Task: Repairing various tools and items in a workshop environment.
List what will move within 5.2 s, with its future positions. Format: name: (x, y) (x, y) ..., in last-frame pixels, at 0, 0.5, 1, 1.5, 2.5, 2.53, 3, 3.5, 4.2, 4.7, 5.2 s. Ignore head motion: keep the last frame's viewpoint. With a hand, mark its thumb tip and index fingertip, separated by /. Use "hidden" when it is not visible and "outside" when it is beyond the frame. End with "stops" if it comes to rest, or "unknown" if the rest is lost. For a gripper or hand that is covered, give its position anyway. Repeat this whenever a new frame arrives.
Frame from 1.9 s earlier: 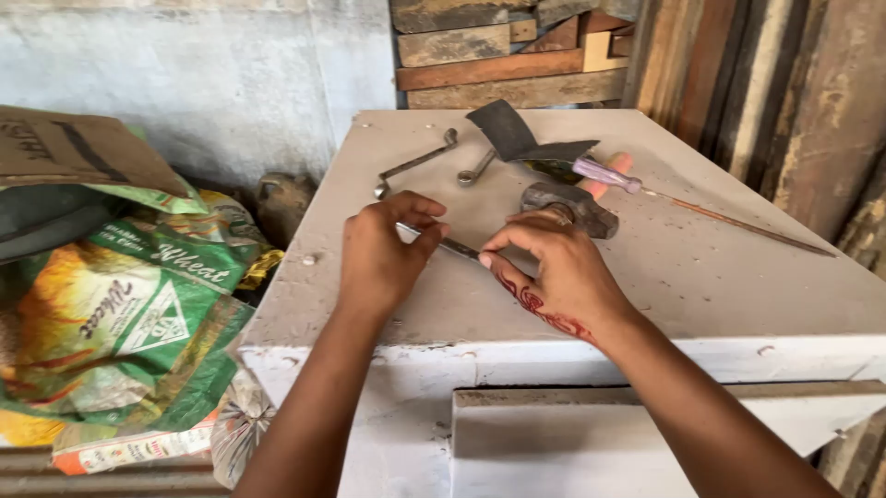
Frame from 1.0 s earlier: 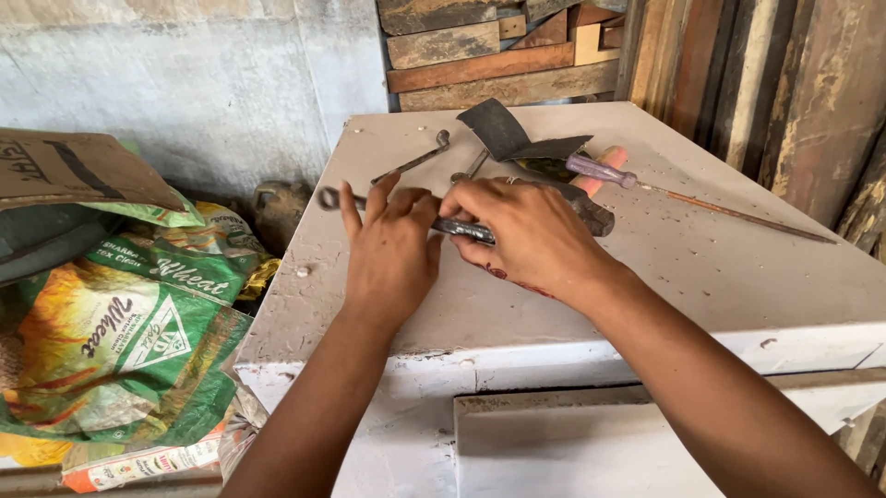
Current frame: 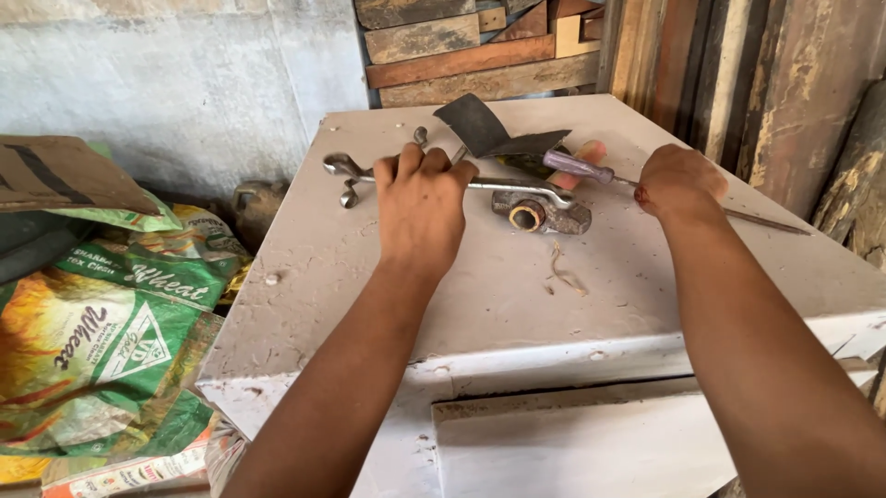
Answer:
large steel ring spanner: (450, 181) (455, 198) (422, 188) (377, 176) (452, 166) (459, 166) (473, 172) (485, 181) (414, 204) (481, 246) outside
long screwdriver with purple handle: (671, 195) (497, 149) (451, 163) (412, 159) (486, 172) (494, 173) (520, 196) (502, 185) (438, 194) (531, 243) outside
small dark offset ring spanner: (382, 166) hidden hidden hidden hidden hidden (391, 165) (404, 153) (408, 154) (412, 156) hidden
left hand: (447, 187)/(468, 177) (468, 178)/(474, 160) (432, 181)/(425, 164) (391, 176)/(399, 171) (403, 173)/(406, 149) (405, 168)/(403, 148) (381, 194)/(366, 179) (394, 190)/(375, 152) (409, 181)/(420, 141) (497, 227)/(520, 171) outside
right hand: (647, 204)/(659, 190) (503, 163)/(488, 167) (456, 167)/(444, 160) (553, 110)/(532, 117) (475, 185)/(472, 178) (476, 183)/(478, 178) (491, 183)/(493, 175) (481, 187)/(481, 184) (472, 241)/(465, 193) (541, 282)/(565, 223) outside

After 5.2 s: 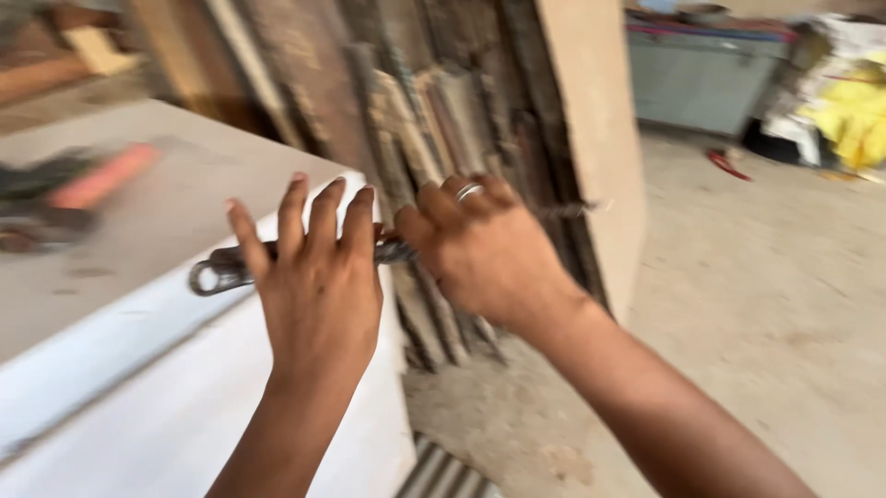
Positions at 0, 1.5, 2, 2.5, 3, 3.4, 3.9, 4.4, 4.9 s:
large steel ring spanner: (339, 257) outside outside outside outside outside outside outside outside
long screwdriver with purple handle: (395, 232) outside outside outside outside outside outside outside outside
left hand: (355, 243)/(360, 196) outside outside outside outside outside outside outside outside
right hand: (430, 250)/(415, 228) outside outside outside outside outside outside outside outside

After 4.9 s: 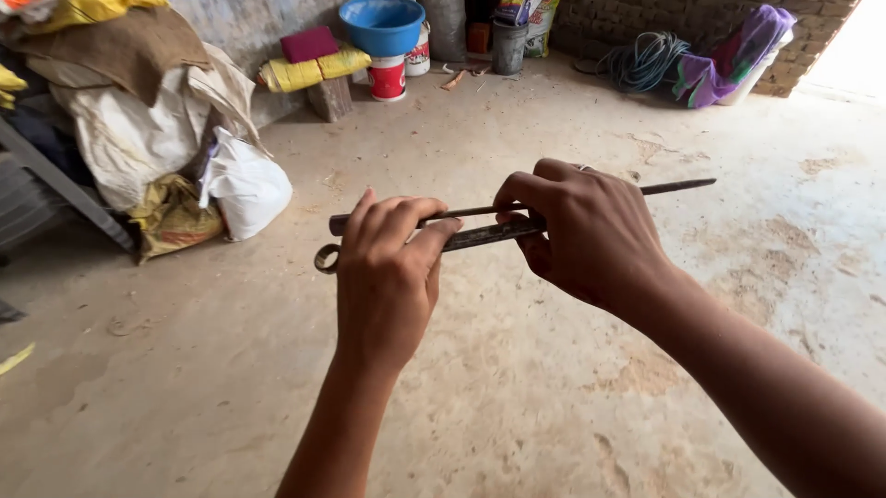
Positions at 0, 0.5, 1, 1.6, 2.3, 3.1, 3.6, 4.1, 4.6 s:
large steel ring spanner: (450, 241) (469, 113) (476, 22) outside outside outside outside outside outside
long screwdriver with purple handle: (515, 208) (504, 96) (503, 11) outside outside outside outside outside hidden
left hand: (443, 235)/(453, 222) (462, 106)/(470, 99) (472, 14)/(480, 11) outside outside outside outside outside outside
right hand: (528, 224)/(519, 220) (515, 108)/(506, 100) (511, 23)/(507, 18) outside outside outside outside outside outside

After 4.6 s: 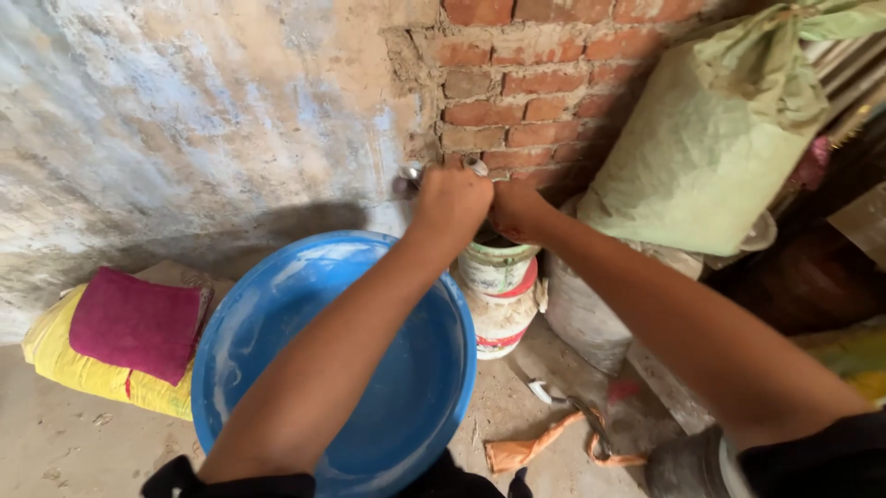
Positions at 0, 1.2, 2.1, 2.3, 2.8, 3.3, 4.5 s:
large steel ring spanner: (464, 180) (486, 243) hidden hidden hidden hidden hidden
left hand: (472, 197)/(472, 201) (483, 201)/(480, 188) (464, 179)/(455, 163) (452, 171)/(445, 152) (427, 183)/(424, 158) (351, 238)/(347, 219) unknown
right hand: (493, 217)/(492, 213) (481, 225)/(488, 208) (477, 183)/(478, 164) (464, 173)/(462, 154) (447, 189)/(435, 170) (357, 228)/(358, 210) unknown

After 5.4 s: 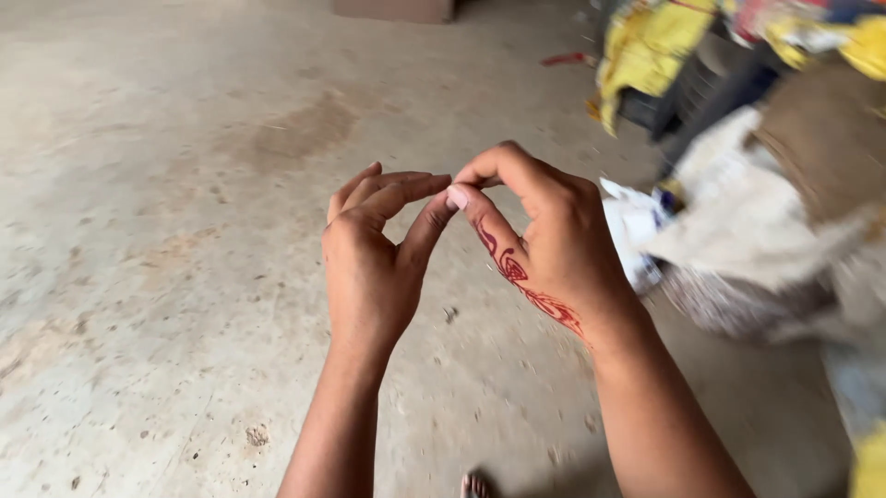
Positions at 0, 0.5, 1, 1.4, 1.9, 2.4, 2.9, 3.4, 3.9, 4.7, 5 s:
left hand: (456, 201)/(441, 181) (380, 116)/(344, 96) (293, 49)/(256, 25) (254, 22)/outside outside outside outside outside outside outside outside
right hand: (454, 189)/(469, 182) (378, 116)/(393, 108) (288, 45)/(299, 43) (248, 13)/(259, 13) outside outside outside outside outside outside outside

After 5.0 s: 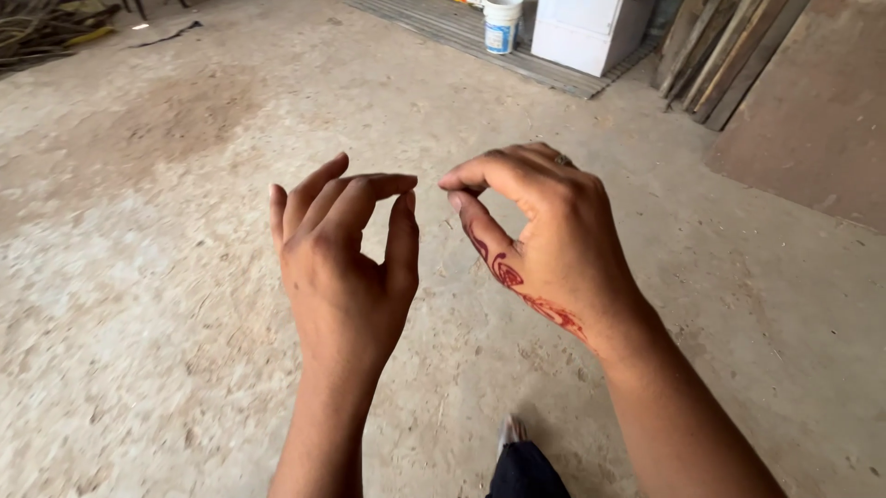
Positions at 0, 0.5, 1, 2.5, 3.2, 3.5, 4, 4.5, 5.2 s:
left hand: (404, 200)/(406, 186) (494, 0)/outside outside outside outside outside outside outside outside
right hand: (448, 198)/(452, 189) (512, 3)/outside outside outside outside outside outside outside outside

